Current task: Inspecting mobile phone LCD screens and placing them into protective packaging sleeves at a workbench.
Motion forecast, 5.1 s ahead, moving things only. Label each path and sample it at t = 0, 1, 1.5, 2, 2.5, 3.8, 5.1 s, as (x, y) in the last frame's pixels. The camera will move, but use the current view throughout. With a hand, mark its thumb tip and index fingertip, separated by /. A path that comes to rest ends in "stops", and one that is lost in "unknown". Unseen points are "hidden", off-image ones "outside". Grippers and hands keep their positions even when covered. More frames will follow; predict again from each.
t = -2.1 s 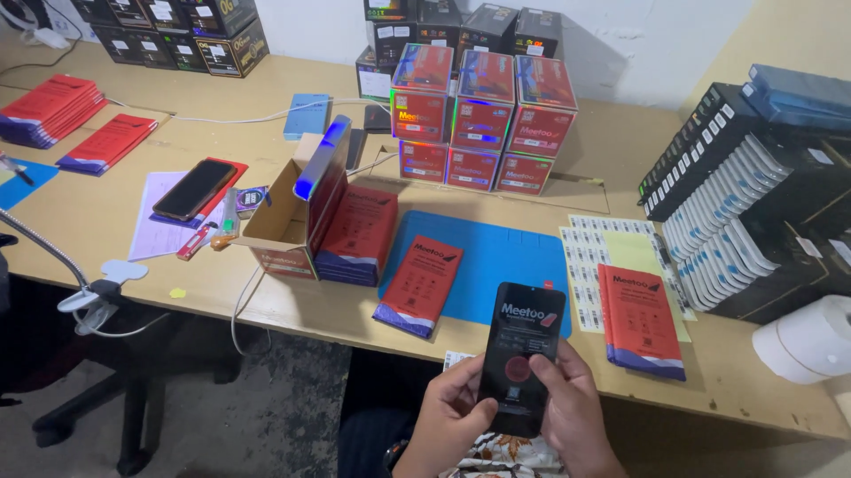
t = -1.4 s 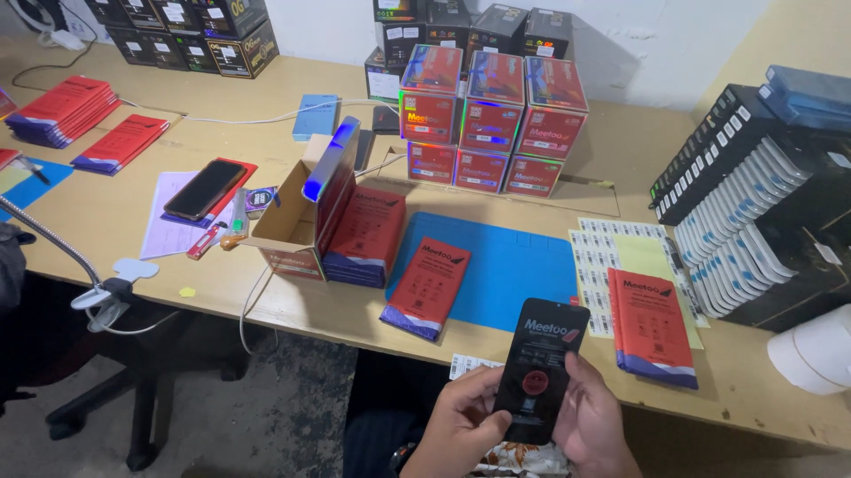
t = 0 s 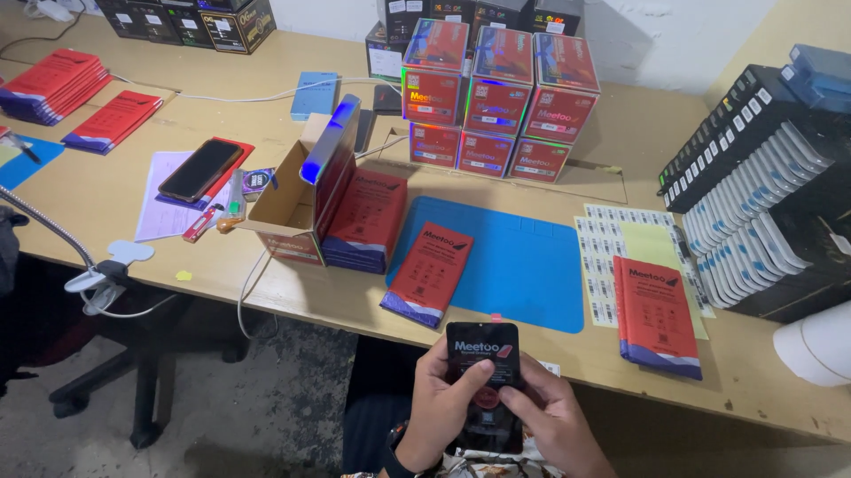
phone LCD screen: (484, 385) (489, 390) (490, 392) (491, 394) (485, 395) (526, 347) (520, 357)
left hand: (490, 358)/(492, 337) (474, 359)/(488, 351) (485, 363)/(490, 347) (450, 350)/(488, 342) (464, 352)/(483, 342) (523, 404)/(514, 343) (499, 434)/(504, 349)
right hand: (502, 385)/(489, 348) (509, 390)/(493, 361) (509, 392)/(495, 360) (508, 392)/(495, 358) (504, 392)/(489, 361) (532, 375)/(540, 330) (518, 358)/(549, 380)

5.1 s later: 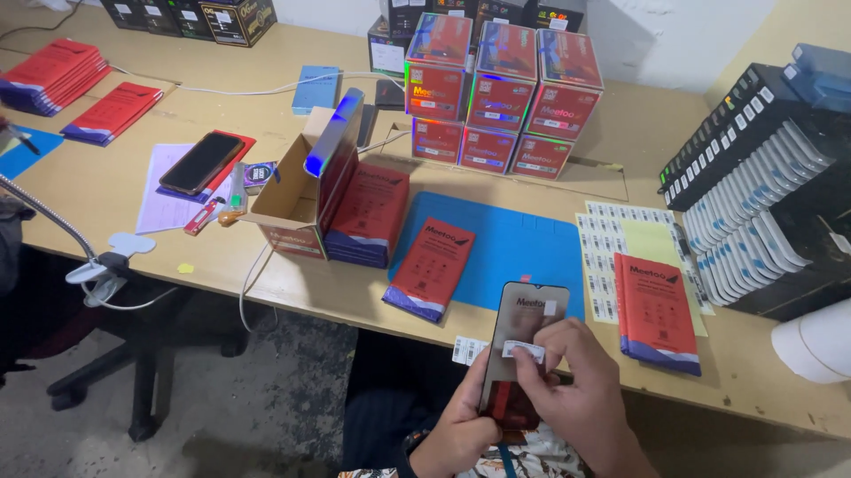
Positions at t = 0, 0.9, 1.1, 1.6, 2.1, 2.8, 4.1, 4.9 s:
phone LCD screen: (523, 351) (472, 320) (562, 334) (657, 368) (703, 364) (598, 390) hidden hidden
red Meetoo packaging sleeve: (431, 270) (431, 270) (431, 270) (427, 260) (522, 319) (542, 416) (664, 308) (664, 308)
red Meetoo packaging sleeve: (368, 210) (368, 210) (368, 210) (368, 210) (368, 210) (368, 210) (403, 256) (552, 359)
small white barcode sticker: (523, 352) (471, 310) hidden hidden hidden hidden hidden hidden
left hand: (501, 427)/(506, 343) (484, 380)/(472, 312) (556, 388)/(560, 329) (504, 286)/(489, 241) (506, 353)/(528, 276) (558, 449)/(538, 361) (387, 297)/(393, 294) (521, 393)/(504, 321)
right hand: (521, 351)/(552, 373) (543, 454)/(533, 404) (631, 413)/(584, 342) (649, 414)/(658, 393) (704, 385)/(717, 367) (587, 421)/(577, 394) (666, 339)/(699, 324) (631, 373)/(618, 365)

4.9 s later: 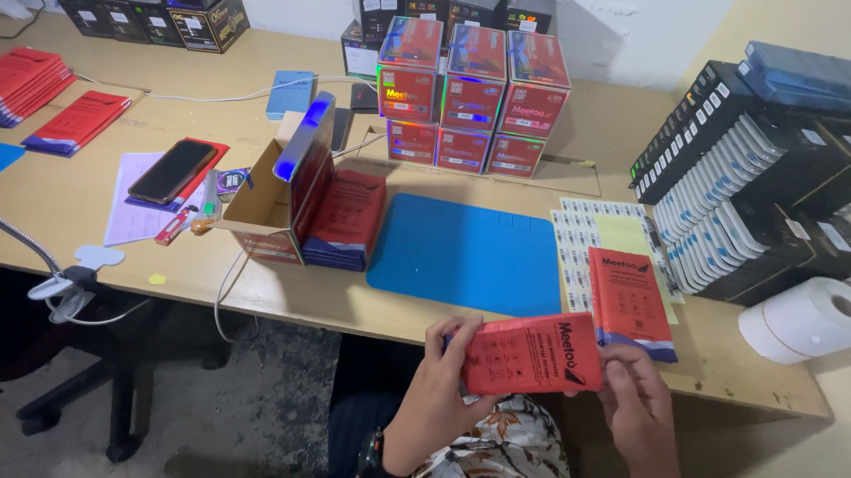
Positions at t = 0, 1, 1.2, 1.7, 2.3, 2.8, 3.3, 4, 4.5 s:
red Meetoo packaging sleeve: (529, 355) (424, 273) stops
phone LCD screen: hidden (581, 409) (547, 354) (489, 316) (496, 319) (495, 320) (484, 313) (480, 309) (503, 320)
left hand: (502, 391)/(483, 319) (522, 403)/(567, 377) (513, 400)/(535, 343) (488, 417)/(467, 306) (494, 419)/(473, 306) (472, 386)/(474, 304) (467, 371)/(464, 295) (466, 373)/(465, 299) (505, 391)/(484, 317)
right hand: (609, 366)/(596, 358) (622, 375)/(626, 353) (617, 349)/(608, 319) outside/(489, 425) outside/(488, 410) (521, 459)/(491, 412) (508, 460)/(487, 413) (506, 440)/(496, 416) (515, 419)/(503, 396)

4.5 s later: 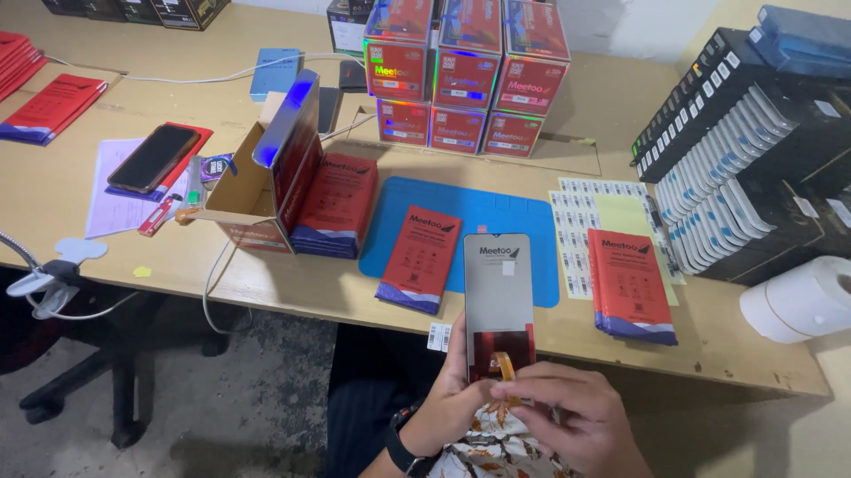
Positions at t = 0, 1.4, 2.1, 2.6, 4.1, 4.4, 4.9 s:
phone LCD screen: (499, 308) (483, 306) (484, 306) (495, 310) (564, 379) (514, 324) (539, 335)
left hand: (501, 380)/(479, 304) (480, 349)/(463, 297) (498, 356)/(471, 301) (501, 365)/(492, 305) (535, 433)/(552, 346) (506, 378)/(490, 296) (534, 424)/(551, 368)
right hand: (511, 409)/(498, 388) (490, 375)/(517, 300) (483, 383)/(514, 299) (521, 397)/(513, 377) (620, 331)/(596, 308) (535, 325)/(544, 280) (543, 317)/(527, 296)

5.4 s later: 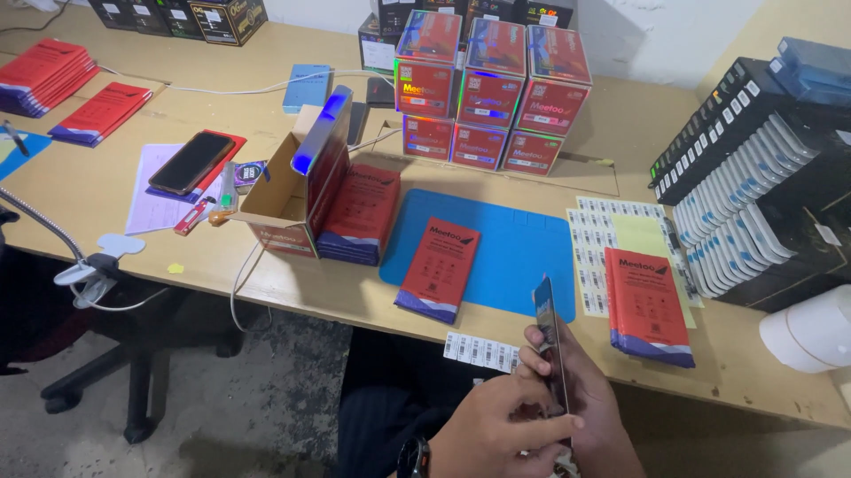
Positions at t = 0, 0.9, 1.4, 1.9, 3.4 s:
phone LCD screen: (553, 352) (509, 415) (561, 377) (573, 360) (491, 302)
left hand: (559, 432)/(578, 422) (501, 391)/(504, 376) (552, 471)/(566, 404) (537, 406)/(548, 407) (455, 360)/(450, 349)
right hand: (555, 325)/(539, 344) (511, 440)/(488, 349) (567, 362)/(549, 302) (585, 351)/(583, 311) (559, 430)/(559, 430)

